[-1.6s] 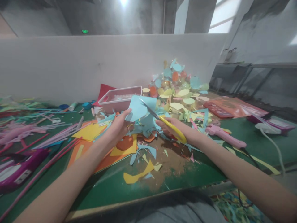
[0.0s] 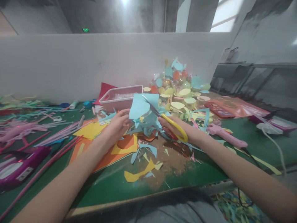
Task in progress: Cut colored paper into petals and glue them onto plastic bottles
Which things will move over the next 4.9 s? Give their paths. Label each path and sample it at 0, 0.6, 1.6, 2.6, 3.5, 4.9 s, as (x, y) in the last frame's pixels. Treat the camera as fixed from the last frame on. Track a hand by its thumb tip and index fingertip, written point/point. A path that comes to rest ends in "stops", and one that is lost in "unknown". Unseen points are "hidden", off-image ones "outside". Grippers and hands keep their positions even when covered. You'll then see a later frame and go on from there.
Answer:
left hand: (136, 116)/(133, 111) (135, 116)/(133, 111) (137, 112)/(138, 114) (134, 113)/(128, 119) (140, 109)/(143, 113) (138, 113)/(134, 120)

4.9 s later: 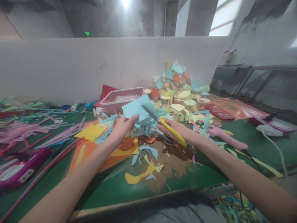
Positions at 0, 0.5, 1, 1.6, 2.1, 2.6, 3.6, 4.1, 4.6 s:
light blue paper piece: (138, 109) (137, 110) (139, 111) (138, 111) (139, 111) (139, 110) (140, 113) stops
left hand: (139, 115)/(135, 122) (136, 114)/(129, 123) (139, 116)/(132, 123) (137, 113)/(137, 118) (141, 115)/(139, 118) (140, 117)/(139, 116) (136, 119)/(138, 121) (136, 117)/(139, 118) (136, 118)/(139, 118)
right hand: (154, 127)/(165, 131) (154, 126)/(165, 130) (154, 130)/(166, 131) (154, 130)/(164, 131) (154, 129)/(164, 131) (156, 129)/(164, 132) (155, 132)/(164, 133) stops

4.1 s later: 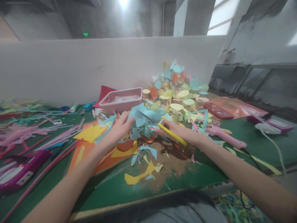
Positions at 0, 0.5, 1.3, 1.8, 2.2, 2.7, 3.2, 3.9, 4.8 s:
light blue paper piece: (139, 115) (138, 116) (137, 117) (137, 118) (137, 118) (129, 113) (133, 117) (135, 112) (203, 86)
left hand: (134, 118)/(137, 119) (135, 118)/(138, 119) (135, 117)/(136, 115) (134, 118)/(136, 117) (134, 119)/(138, 117) (128, 111)/(132, 114) (131, 113)/(130, 114) (133, 113)/(133, 114) (137, 115)/(138, 116)
right hand: (154, 134)/(163, 132) (153, 133)/(164, 134) (153, 131)/(163, 133) (153, 131)/(164, 135) (152, 129)/(167, 133) (154, 130)/(163, 128) (162, 133)/(166, 128) (154, 129)/(154, 117) (205, 91)/(207, 90)

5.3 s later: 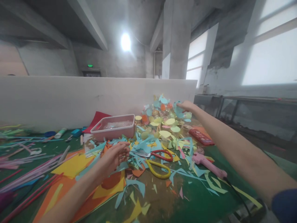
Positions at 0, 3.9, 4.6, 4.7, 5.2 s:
yellow paper piece: (77, 164) (74, 154) (127, 142) (129, 144) (130, 143)
left hand: (129, 145)/(129, 144) (71, 150)/(72, 147) (123, 146)/(124, 144) (126, 149)/(129, 145) (125, 151)/(127, 145)
right hand: (176, 105)/(180, 109) (146, 159)/(151, 159) (135, 160)/(131, 145) (136, 157)/(132, 144) (138, 150)/(133, 150)

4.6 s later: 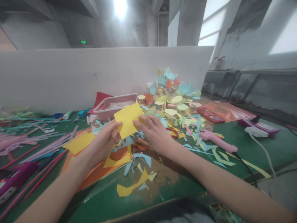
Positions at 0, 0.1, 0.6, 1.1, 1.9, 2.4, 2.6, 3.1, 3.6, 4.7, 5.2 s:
yellow paper piece: (129, 120) (131, 122) (132, 121) (136, 121) (137, 127) (140, 126) (139, 129) (133, 128) stops
left hand: (125, 123)/(126, 122) (128, 126)/(131, 122) (127, 129)/(129, 122) (128, 124)/(127, 127) (134, 129)/(130, 138) (136, 133)/(127, 140) (136, 133)/(129, 138) (134, 128)/(132, 129) (132, 127)/(133, 128) (135, 129)/(134, 127) (136, 130)/(136, 128)
right hand: (138, 137)/(133, 123) (140, 133)/(134, 121) (140, 128)/(135, 127) (144, 124)/(143, 124) (143, 125)/(143, 126) (147, 122)/(147, 123) (145, 125)/(143, 125) (145, 131)/(134, 128) (142, 130)/(134, 131) (138, 134)/(135, 136) (138, 132)/(138, 134)

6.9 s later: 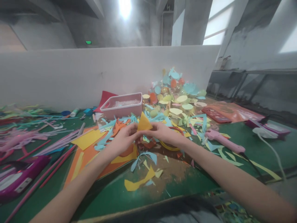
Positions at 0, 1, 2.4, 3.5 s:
yellow and red handled scissors: (171, 136) (162, 136) (154, 131) (154, 125)
yellow paper piece: (144, 123) (129, 116) (112, 108) (129, 123)
left hand: (145, 131)/(141, 134) (131, 122)/(127, 127) (119, 114)/(118, 117) (130, 129)/(130, 134)
right hand: (141, 131)/(144, 134) (163, 137)/(167, 135) (149, 133)/(158, 128) (148, 128)/(157, 130)

